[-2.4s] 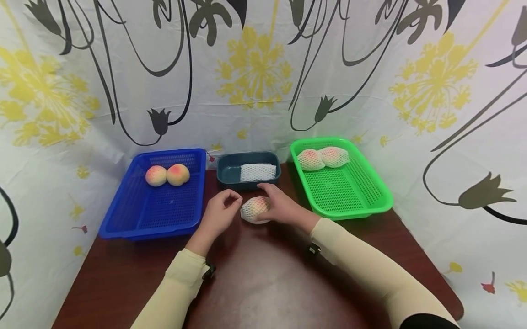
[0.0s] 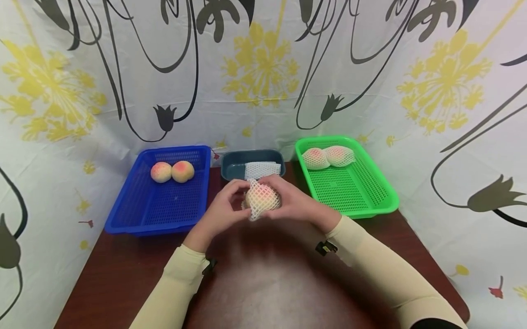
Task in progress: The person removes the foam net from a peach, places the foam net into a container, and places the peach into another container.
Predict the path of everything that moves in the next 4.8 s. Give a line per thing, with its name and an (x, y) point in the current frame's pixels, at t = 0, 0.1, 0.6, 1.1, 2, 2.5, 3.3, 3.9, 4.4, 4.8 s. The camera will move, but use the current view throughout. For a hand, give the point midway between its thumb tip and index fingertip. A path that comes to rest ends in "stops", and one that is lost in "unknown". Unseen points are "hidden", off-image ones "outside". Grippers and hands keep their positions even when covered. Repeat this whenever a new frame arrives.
yellow-pink peach: (261, 198) (260, 199) (257, 198) (257, 198) (251, 196) (248, 198) (240, 198) stops
white foam net: (262, 200) (262, 200) (261, 199) (261, 199) (263, 197) (270, 202) (271, 195) (264, 173) (258, 156) (254, 147)
left hand: (258, 198) (258, 199) (257, 198) (257, 198) (254, 197) (252, 197) (244, 196) stops
right hand: (264, 200) (263, 201) (261, 201) (261, 201) (268, 198) (275, 201) (278, 195) (275, 172) (269, 156) (265, 148)

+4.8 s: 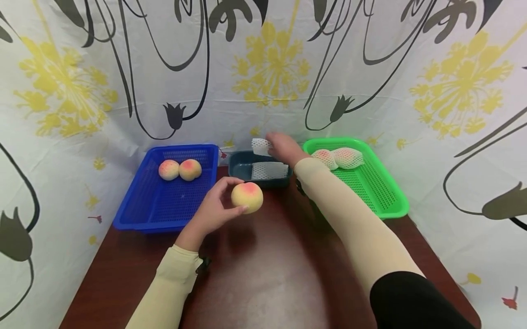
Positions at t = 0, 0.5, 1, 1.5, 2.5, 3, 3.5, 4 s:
yellow-pink peach: (247, 197) (244, 196) (243, 195) (240, 195) (209, 181) (177, 174) (167, 174) (165, 179)
white foam net: (263, 147) (261, 154) (261, 162) (261, 162) (274, 161) stops
left hand: (249, 195) (248, 194) (246, 194) (243, 193) (213, 179) (180, 171) (168, 172) (168, 179)
right hand: (273, 148) (273, 155) (271, 162) (270, 169) (277, 171) (292, 187) (295, 192) (295, 195)

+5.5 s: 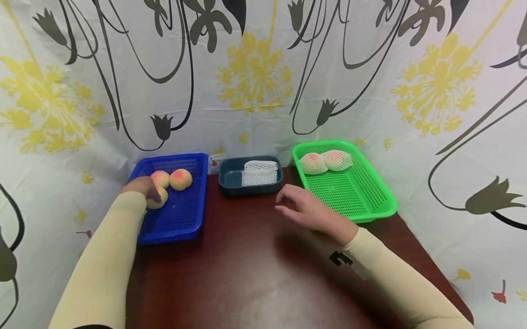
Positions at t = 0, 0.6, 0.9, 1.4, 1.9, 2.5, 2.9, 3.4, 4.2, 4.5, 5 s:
left hand: (160, 198) (187, 177) (218, 186) (251, 205) (280, 203) (317, 200) (333, 207) (341, 208) (339, 210) stops
right hand: (282, 206) (283, 206) (279, 207) (279, 208) (301, 196) (327, 187) (334, 184) (339, 179) (339, 158) (335, 157) (332, 161)

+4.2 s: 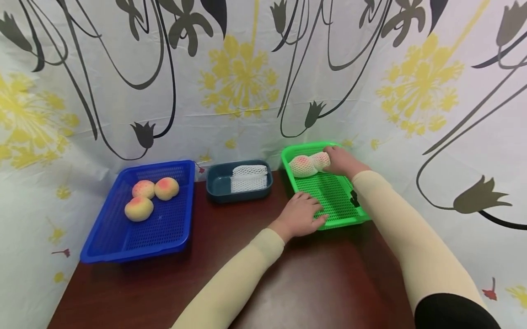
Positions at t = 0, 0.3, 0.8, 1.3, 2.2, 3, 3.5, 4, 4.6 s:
pink-topped peach: (323, 161) (321, 161) (320, 163) (319, 164) (326, 157) (296, 179) (257, 198) (247, 210) (243, 223)
white foam net: (321, 161) (319, 161) (317, 163) (317, 164) (322, 157) (291, 179) (254, 198) (244, 210) (239, 224)
left hand: (330, 214) (329, 214) (328, 215) (328, 215) (329, 216) (283, 201) (235, 195) stops
right hand: (328, 160) (325, 159) (322, 162) (319, 162) (330, 159) (295, 180) (259, 198) (247, 211) (243, 224)

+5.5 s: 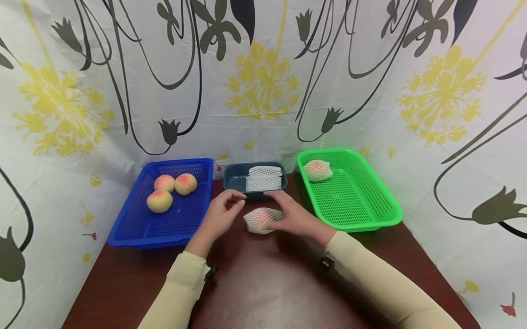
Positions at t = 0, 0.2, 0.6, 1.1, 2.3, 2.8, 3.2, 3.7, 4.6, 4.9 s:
pink-topped peach: (263, 220) (263, 220) (263, 220) (262, 221) (267, 196) (266, 200) (262, 201) (260, 202) (249, 204) (248, 204)
white foam net: (262, 220) (262, 220) (262, 220) (262, 221) (265, 196) (263, 200) (261, 201) (260, 201) (264, 202) (270, 207)
left hand: (249, 200) (250, 201) (251, 206) (251, 204) (247, 200) (259, 202) (262, 203) (262, 204) (256, 204) (255, 204)
right hand: (268, 211) (271, 209) (267, 215) (266, 220) (270, 195) (267, 200) (264, 202) (262, 202) (273, 204) (274, 207)

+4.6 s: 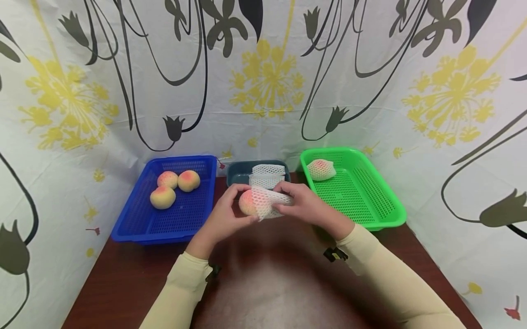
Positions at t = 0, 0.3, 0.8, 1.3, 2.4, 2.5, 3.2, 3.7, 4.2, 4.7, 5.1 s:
pink-topped peach: (254, 202) (252, 203) (240, 200) (232, 198) (232, 196) (232, 196) (232, 197) (232, 197) (235, 199) (243, 204) (245, 209)
white foam net: (268, 201) (274, 205) (263, 177) (248, 156) (238, 167) (237, 169) (238, 178) (238, 178) (247, 176) stops
left hand: (260, 203) (260, 203) (247, 199) (238, 198) (238, 195) (238, 196) (237, 197) (237, 198) (240, 198) (250, 203) (251, 209)
right hand: (277, 202) (278, 206) (277, 180) (261, 158) (249, 169) (249, 171) (250, 184) (248, 182) (256, 176) (276, 198) (281, 210)

